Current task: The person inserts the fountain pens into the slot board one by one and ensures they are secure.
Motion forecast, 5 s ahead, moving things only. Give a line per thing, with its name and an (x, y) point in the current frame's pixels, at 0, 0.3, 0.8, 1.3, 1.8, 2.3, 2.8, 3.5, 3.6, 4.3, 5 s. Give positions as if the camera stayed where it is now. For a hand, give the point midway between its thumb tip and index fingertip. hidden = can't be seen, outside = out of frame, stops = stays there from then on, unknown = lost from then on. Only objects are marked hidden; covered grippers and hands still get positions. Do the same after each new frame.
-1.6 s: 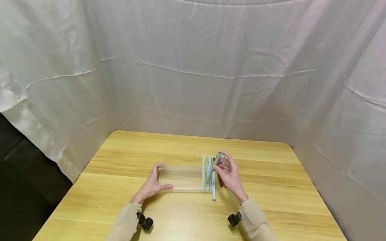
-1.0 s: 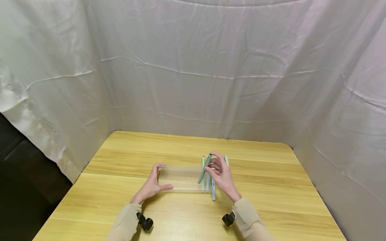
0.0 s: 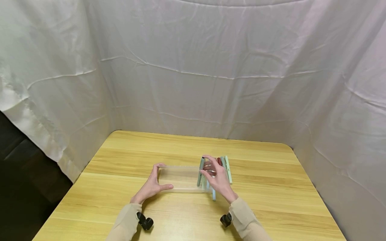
right hand: (203, 164) (202, 165) (200, 167) (199, 167) (198, 164) (198, 162) (199, 162) (230, 162) (231, 163) (232, 167) (231, 169)

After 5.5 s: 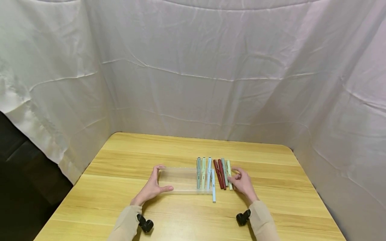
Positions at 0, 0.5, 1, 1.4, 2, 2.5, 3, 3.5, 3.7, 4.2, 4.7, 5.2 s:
pale green fountain pen: (230, 175) (230, 176) (230, 178) (231, 179) (231, 179) (231, 182) (231, 182) (232, 183) (231, 182) (231, 182) (229, 181) (228, 179)

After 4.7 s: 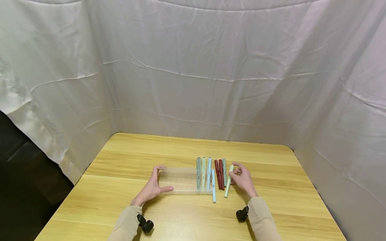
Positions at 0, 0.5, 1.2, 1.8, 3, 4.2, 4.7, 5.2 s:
pale green fountain pen: (229, 181) (228, 179) (226, 175) (222, 173) (206, 172) (194, 175) stops
right hand: (232, 169) (232, 167) (230, 162) (227, 160) (210, 160) (195, 166) stops

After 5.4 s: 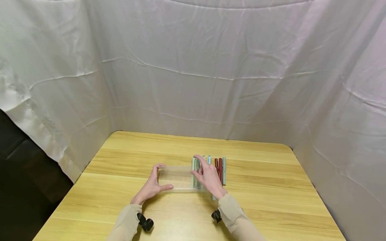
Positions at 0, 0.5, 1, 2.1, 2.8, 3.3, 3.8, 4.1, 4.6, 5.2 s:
gray-green fountain pen: (224, 171) (224, 171) (224, 171) (224, 171) (225, 174) (225, 176) (225, 178) stops
right hand: (193, 164) (194, 162) (218, 158) (227, 165) (227, 167) (227, 167) (227, 165) (226, 166) stops

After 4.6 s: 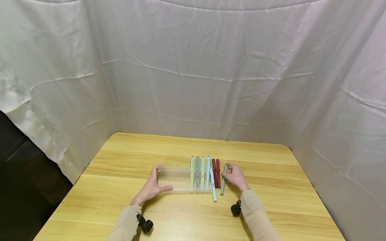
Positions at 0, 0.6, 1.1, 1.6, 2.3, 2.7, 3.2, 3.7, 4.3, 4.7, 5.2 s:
gray-green fountain pen: (224, 180) (224, 181) (224, 181) (225, 181) (225, 182) (224, 179) (223, 175) (219, 170) (206, 169) (197, 171) (190, 172)
right hand: (226, 168) (225, 169) (225, 170) (226, 170) (226, 171) (226, 167) (224, 163) (221, 159) (208, 158) (199, 159) (192, 163)

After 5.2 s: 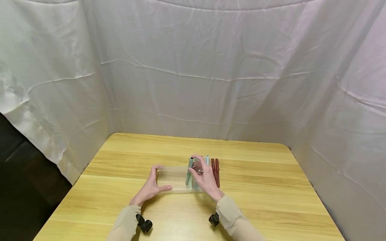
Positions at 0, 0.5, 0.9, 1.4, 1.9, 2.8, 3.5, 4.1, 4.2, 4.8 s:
right hand: (191, 163) (188, 166) (187, 167) (186, 165) (186, 163) (186, 163) (188, 164) (214, 160) (219, 160) (226, 166)

